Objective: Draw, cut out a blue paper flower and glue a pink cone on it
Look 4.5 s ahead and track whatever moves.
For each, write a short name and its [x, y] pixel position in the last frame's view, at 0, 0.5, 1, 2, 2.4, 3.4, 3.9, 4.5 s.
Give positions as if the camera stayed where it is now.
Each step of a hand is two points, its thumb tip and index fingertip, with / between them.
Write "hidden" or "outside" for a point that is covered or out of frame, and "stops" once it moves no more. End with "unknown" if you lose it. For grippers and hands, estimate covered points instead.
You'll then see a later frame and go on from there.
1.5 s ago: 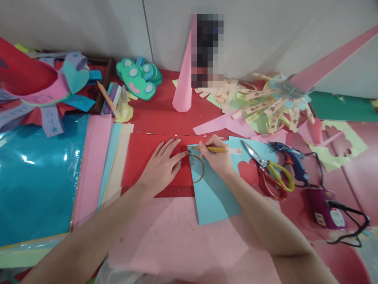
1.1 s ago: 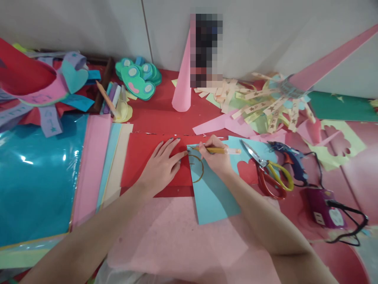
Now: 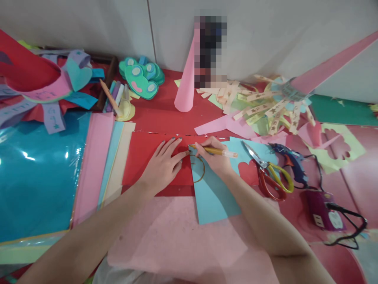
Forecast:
yellow marker pen: [214, 151] [217, 151] [215, 151] [217, 150] [218, 149] [219, 150] [231, 155] [214, 202]
light blue paper sheet with flower drawing: [214, 184] [214, 184] [214, 183] [213, 183] [213, 184] [214, 183] [216, 181] [222, 172]
right hand: [196, 145]/[202, 150] [199, 143]/[204, 150] [198, 143]/[205, 151] [201, 143]/[208, 151] [202, 142]/[209, 150] [203, 144]/[211, 152] [219, 145]/[213, 147] [222, 205]/[208, 196]

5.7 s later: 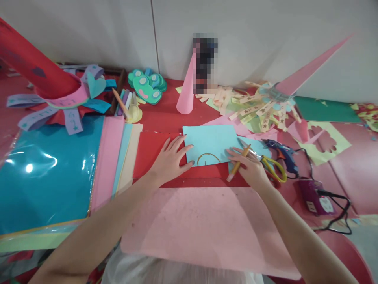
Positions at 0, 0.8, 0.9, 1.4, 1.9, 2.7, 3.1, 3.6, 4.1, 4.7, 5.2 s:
yellow marker pen: [238, 163] [224, 145] [216, 141] [214, 145] stops
right hand: [235, 160]/[228, 160] [218, 137]/[209, 150] [207, 136]/[205, 147] [199, 143]/[207, 151] stops

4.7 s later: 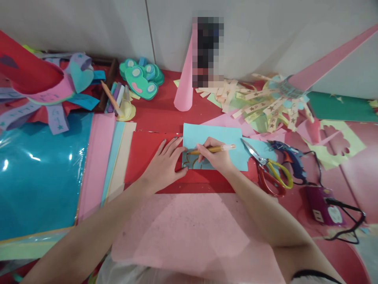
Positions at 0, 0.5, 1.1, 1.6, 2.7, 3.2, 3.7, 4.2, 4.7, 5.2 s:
yellow marker pen: [212, 149] [212, 150] [213, 150] [215, 150] [217, 151] [220, 151] [218, 152] [220, 152] [222, 152] [228, 146]
right hand: [196, 145]/[204, 154] [196, 145]/[204, 155] [197, 143]/[205, 154] [199, 143]/[208, 154] [201, 142]/[210, 154] [204, 143]/[212, 155] [204, 144]/[210, 156] [204, 143]/[213, 156] [204, 143]/[214, 155] [218, 133]/[224, 147]

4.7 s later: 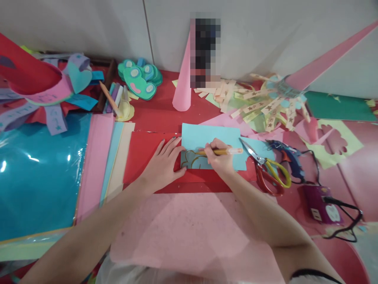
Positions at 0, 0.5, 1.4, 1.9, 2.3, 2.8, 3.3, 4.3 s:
yellow marker pen: [220, 151] [226, 145] [280, 145] [231, 136] [239, 137] [226, 155] [217, 150] [214, 154]
light blue paper sheet with flower drawing: [211, 145] [212, 146] [211, 150] [205, 149] [206, 150] [204, 149] stops
left hand: [183, 165]/[184, 151] [184, 165]/[184, 151] [187, 166]/[187, 145] [182, 156]/[183, 144] [180, 156]/[182, 145] [179, 157]/[179, 151] [180, 159]/[180, 153] [180, 160]/[183, 151]
right hand: [202, 143]/[212, 154] [216, 133]/[222, 146] [272, 127]/[265, 129] [221, 134]/[219, 127] [229, 134]/[224, 127] [214, 143]/[207, 148] [207, 139]/[208, 150] [199, 147]/[207, 155]

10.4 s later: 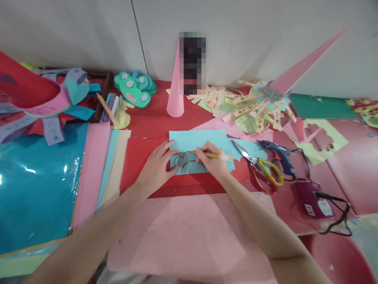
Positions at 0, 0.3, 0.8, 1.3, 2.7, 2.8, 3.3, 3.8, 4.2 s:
yellow marker pen: [211, 155] [212, 156] [212, 156] [214, 156] [217, 157] [218, 156] [221, 156] [222, 162] [213, 154]
light blue paper sheet with flower drawing: [199, 151] [199, 151] [199, 151] [199, 151] [199, 151] [199, 151] [199, 151] [197, 153] [189, 157]
left hand: [176, 164]/[179, 155] [176, 164]/[178, 155] [176, 165]/[179, 155] [176, 164]/[179, 155] [177, 164]/[179, 155] [177, 164]/[179, 155] [177, 164]/[179, 155] [171, 156]/[177, 153] [171, 157]/[176, 152]
right hand: [196, 149]/[202, 156] [197, 148]/[203, 157] [199, 148]/[204, 157] [201, 148]/[207, 157] [203, 150]/[210, 159] [203, 150]/[210, 159] [209, 144]/[210, 152] [219, 160]/[214, 153] [216, 153]/[203, 148]

